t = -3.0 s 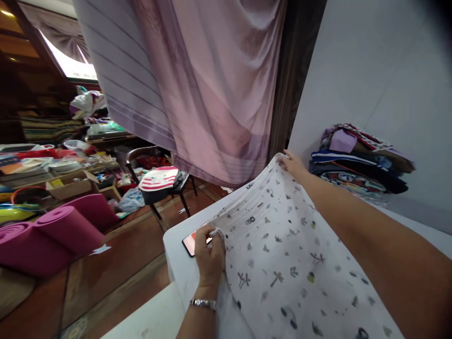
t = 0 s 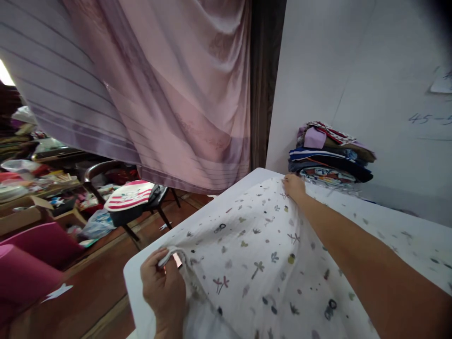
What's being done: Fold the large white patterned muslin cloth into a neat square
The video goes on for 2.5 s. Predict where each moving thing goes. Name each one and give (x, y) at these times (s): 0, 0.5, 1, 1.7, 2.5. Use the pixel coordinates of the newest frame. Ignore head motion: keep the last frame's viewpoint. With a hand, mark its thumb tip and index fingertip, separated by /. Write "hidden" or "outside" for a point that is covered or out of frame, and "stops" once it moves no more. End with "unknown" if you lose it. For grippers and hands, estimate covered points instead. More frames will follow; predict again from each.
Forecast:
large white patterned muslin cloth: (279, 259) (344, 290) (406, 335) outside hidden
right hand: (284, 181)/(284, 181) (296, 236)/(296, 221) outside/(395, 323) (371, 307)/(363, 268) outside

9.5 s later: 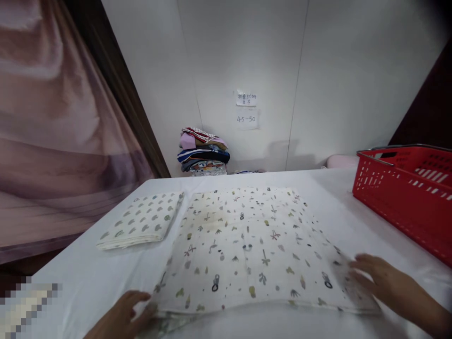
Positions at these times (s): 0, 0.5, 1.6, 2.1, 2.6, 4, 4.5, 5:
large white patterned muslin cloth: (251, 247) (253, 241) (253, 241) (252, 242) (251, 242) (252, 233) (260, 226) (256, 225)
left hand: (154, 304)/(152, 299) (195, 256)/(196, 253) (194, 256)/(194, 253) (194, 256)/(194, 253) (193, 256)/(194, 254) (192, 225)/(193, 225) (226, 193)/(227, 191) (228, 186)/(226, 187)
right hand: (351, 271)/(349, 265) (304, 215)/(305, 216) (300, 210)/(303, 213) (301, 214)/(304, 216) (298, 208)/(302, 211) (289, 185)/(292, 183) stops

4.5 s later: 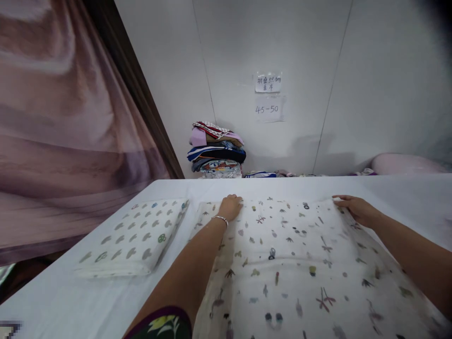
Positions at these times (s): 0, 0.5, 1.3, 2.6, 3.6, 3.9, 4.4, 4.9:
large white patterned muslin cloth: (290, 264) (283, 259) (279, 288) (258, 312) (267, 309) stops
left hand: (241, 205)/(242, 201) (243, 195)/(241, 195) (264, 291)/(267, 267) outside outside outside outside outside
right hand: (333, 203)/(330, 198) (332, 197)/(333, 196) (354, 207)/(359, 195) outside outside outside outside outside

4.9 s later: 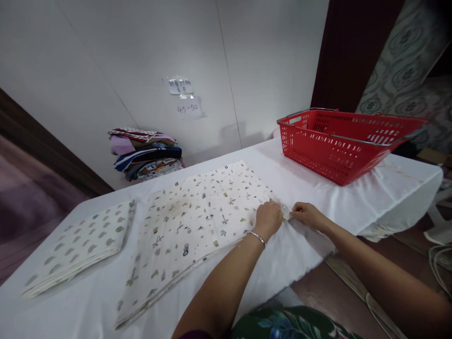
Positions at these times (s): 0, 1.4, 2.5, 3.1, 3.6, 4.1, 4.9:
large white patterned muslin cloth: (196, 212) (196, 214) (201, 214) (203, 207) (203, 204) (204, 205) (207, 206)
left hand: (280, 212)/(280, 212) (282, 214)/(281, 212) (263, 192)/(269, 189) (256, 187)/(258, 189) (257, 186)/(262, 188) (256, 185)/(256, 187) (257, 180)/(261, 181)
right hand: (291, 214)/(294, 216) (289, 212)/(291, 213) (286, 217)/(283, 210) stops

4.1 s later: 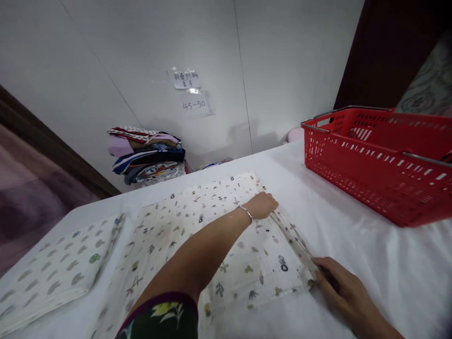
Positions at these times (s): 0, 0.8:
left hand: (270, 209)/(270, 213) (272, 203)/(277, 204)

